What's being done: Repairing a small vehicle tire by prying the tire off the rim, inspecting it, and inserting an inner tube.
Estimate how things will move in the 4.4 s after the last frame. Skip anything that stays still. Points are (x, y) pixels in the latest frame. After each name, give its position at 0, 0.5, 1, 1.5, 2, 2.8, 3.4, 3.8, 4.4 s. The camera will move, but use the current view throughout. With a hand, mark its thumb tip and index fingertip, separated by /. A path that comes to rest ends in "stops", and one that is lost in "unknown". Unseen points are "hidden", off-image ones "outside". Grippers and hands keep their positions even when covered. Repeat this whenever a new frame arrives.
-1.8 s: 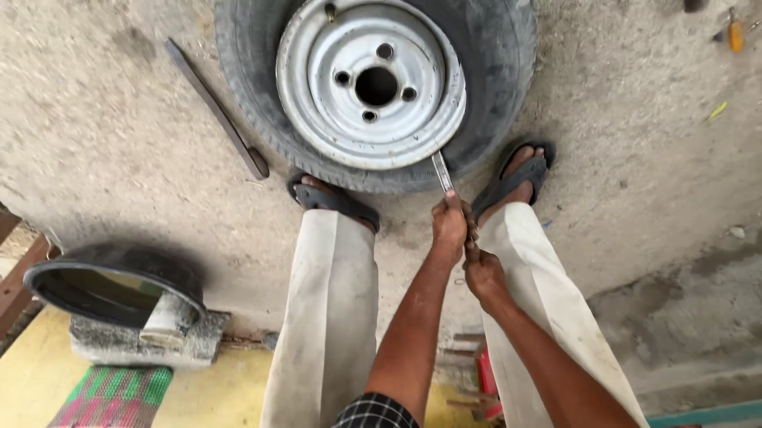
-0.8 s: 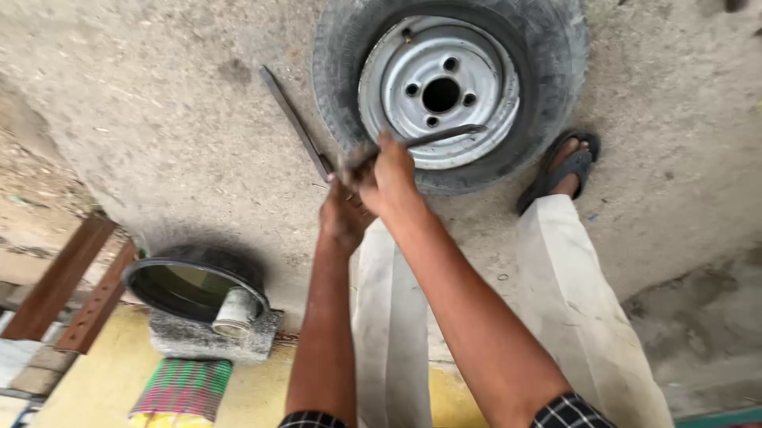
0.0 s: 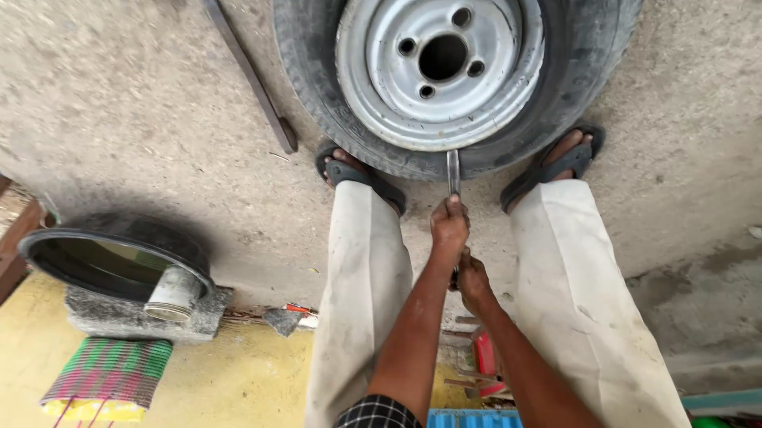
shiny steel tire lever: (454, 208) (459, 242) (453, 178) (313, 123) (408, 239) (414, 200) (494, 124) (404, 206) (322, 180)
left hand: (454, 194)/(462, 210) (454, 178)/(466, 204) (432, 150)/(447, 160) (301, 191)/(342, 183) (410, 208)/(423, 218) (416, 200)/(416, 212) (446, 156)/(455, 174) (410, 155)/(420, 165) (332, 172)/(323, 177)
right hand: (465, 248)/(447, 267) (472, 255)/(457, 293) (463, 159)/(445, 166) (335, 93)/(308, 101) (413, 271)/(395, 279) (402, 256)/(395, 266) (491, 204)/(464, 182) (401, 265)/(392, 275) (287, 229)/(269, 233)

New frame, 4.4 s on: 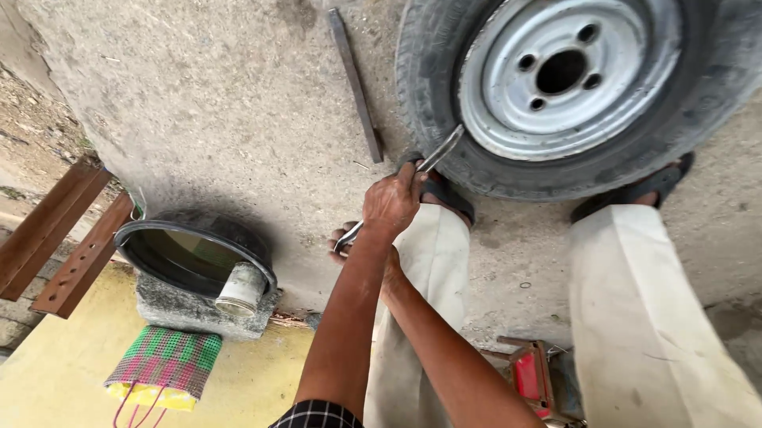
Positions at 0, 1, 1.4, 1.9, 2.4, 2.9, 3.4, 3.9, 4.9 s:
small black tire on silver rim: (562, 71) (562, 71) (562, 71) (548, 56) (543, 61) (569, 89) (597, 51) (595, 57) (577, 29)
shiny steel tire lever: (411, 181) (439, 143) (552, 167) (545, 99) (541, 119) (569, 138) (683, 89) outside outside
left hand: (423, 174)/(410, 178) (452, 164)/(451, 167) (538, 135)/(513, 162) (469, 43)/outside (462, 55)/outside (483, 52)/outside (505, 33)/outside (502, 28)/outside (466, 56)/(333, 27)
right hand: (364, 226)/(346, 229) (426, 231)/(416, 240) (590, 182)/(593, 196) (612, 97)/(636, 99) (605, 117)/(619, 111) (648, 125)/(657, 116) outside outside unknown

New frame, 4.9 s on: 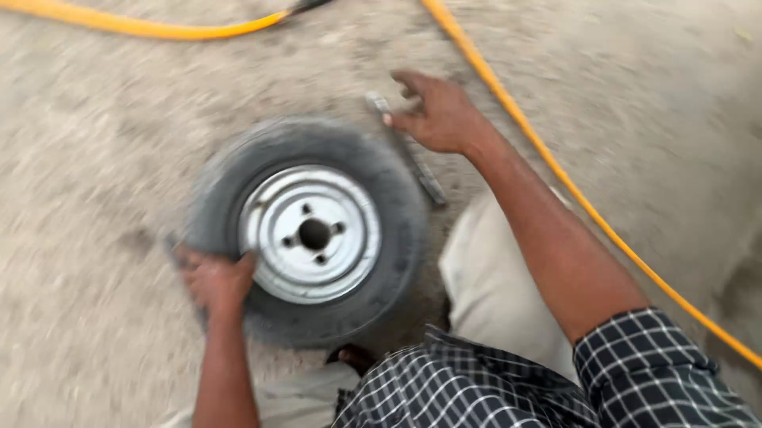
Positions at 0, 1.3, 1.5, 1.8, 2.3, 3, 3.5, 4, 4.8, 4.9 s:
small black tire on silver rim: (310, 233) (308, 238) (308, 237) (304, 229) (296, 230) (294, 230) (293, 235) (294, 240) stops
left hand: (253, 254)/(171, 254) (244, 266)/(164, 268) (237, 271)/(158, 271) (229, 274)/(152, 272) (222, 276)/(147, 270) (221, 275)/(145, 270) (216, 278)/(141, 259) stops

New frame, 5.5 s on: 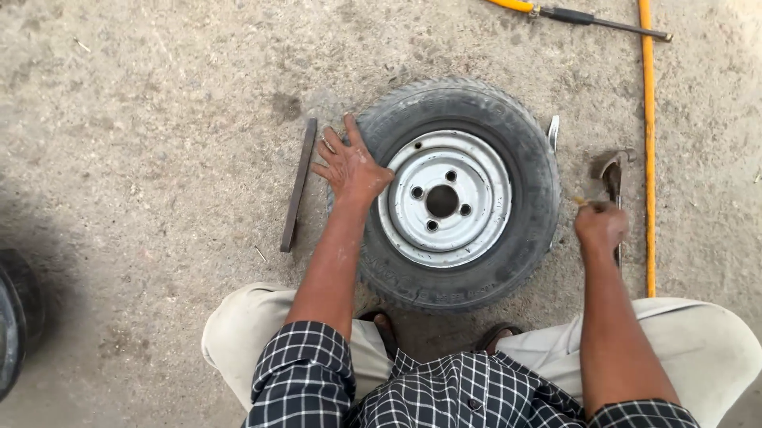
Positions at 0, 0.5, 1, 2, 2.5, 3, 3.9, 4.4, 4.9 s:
small yellow-handled valve tool: (580, 201) hidden hidden hidden hidden hidden hidden (573, 254) (607, 185)
left hand: (389, 179)/(349, 112) (497, 236)/(480, 190) (493, 237)/(479, 185) (492, 234)/(479, 183) (493, 233)/(483, 182) (492, 233)/(479, 181) (499, 240)/(486, 188) (491, 226)/(481, 175) (491, 226)/(478, 175)
right hand: (587, 203)/(597, 202) (503, 183)/(560, 136) (499, 184)/(549, 123) (472, 158)/(487, 84) (505, 177)/(552, 120) (492, 176)/(543, 112) (506, 177)/(542, 110) (577, 232)/(591, 224) (591, 196)/(592, 190)

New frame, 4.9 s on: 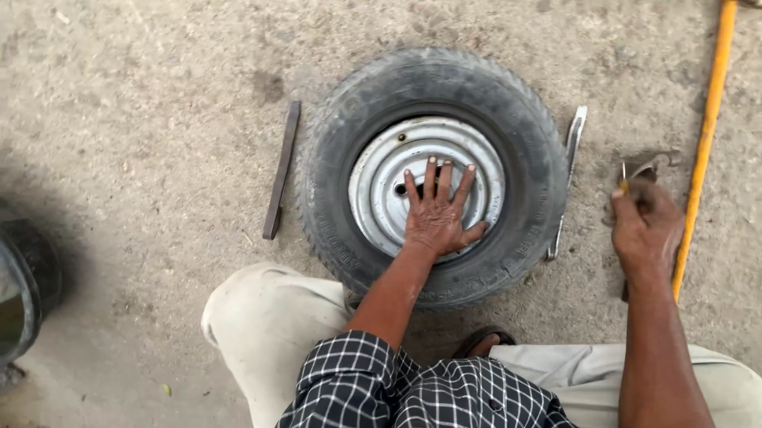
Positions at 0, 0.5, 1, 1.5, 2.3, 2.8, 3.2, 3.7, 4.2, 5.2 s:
small yellow-handled valve tool: (624, 184) (412, 138) (406, 136) (405, 132) (447, 131) (580, 212) (582, 229) stops
left hand: (485, 225)/(472, 167) (490, 224)/(465, 167) (488, 222)/(464, 167) (487, 220)/(466, 165) (487, 224)/(472, 166) (484, 223)/(470, 163) (482, 218)/(467, 163) (476, 225)/(459, 173) (480, 215)/(461, 160) (477, 200)/(459, 152)
right hand: (605, 194)/(608, 186) (420, 139)/(418, 131) (416, 138)/(414, 126) (413, 136)/(416, 126) (466, 132)/(468, 129) (581, 216)/(579, 218) (497, 260)/(514, 230) (511, 241)/(522, 204) (525, 196)/(533, 154) (477, 216)/(554, 182)

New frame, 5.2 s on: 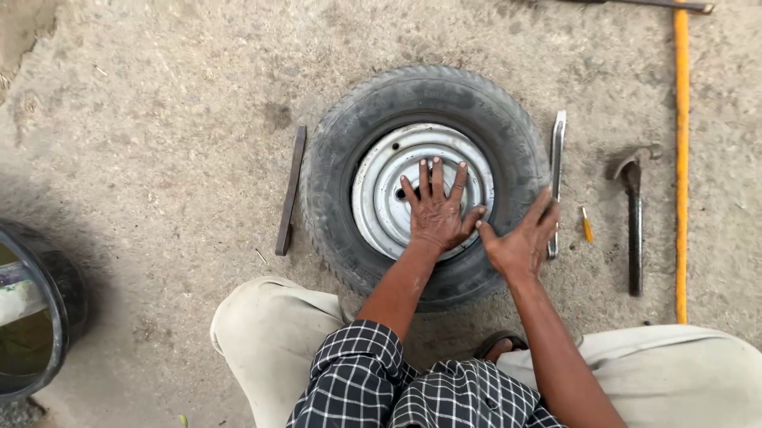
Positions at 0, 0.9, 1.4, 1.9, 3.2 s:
small black tire on silver rim: (424, 190) (434, 187) (441, 196) stops
left hand: (482, 209)/(462, 164) (301, 141)/(318, 158) (323, 154)/(322, 162) (319, 167)/(334, 176) (281, 182)/(269, 173)
right hand: (482, 224)/(553, 188) (393, 239)/(408, 179) (397, 241)/(408, 180) (397, 245)/(405, 182) (402, 254)/(399, 192)

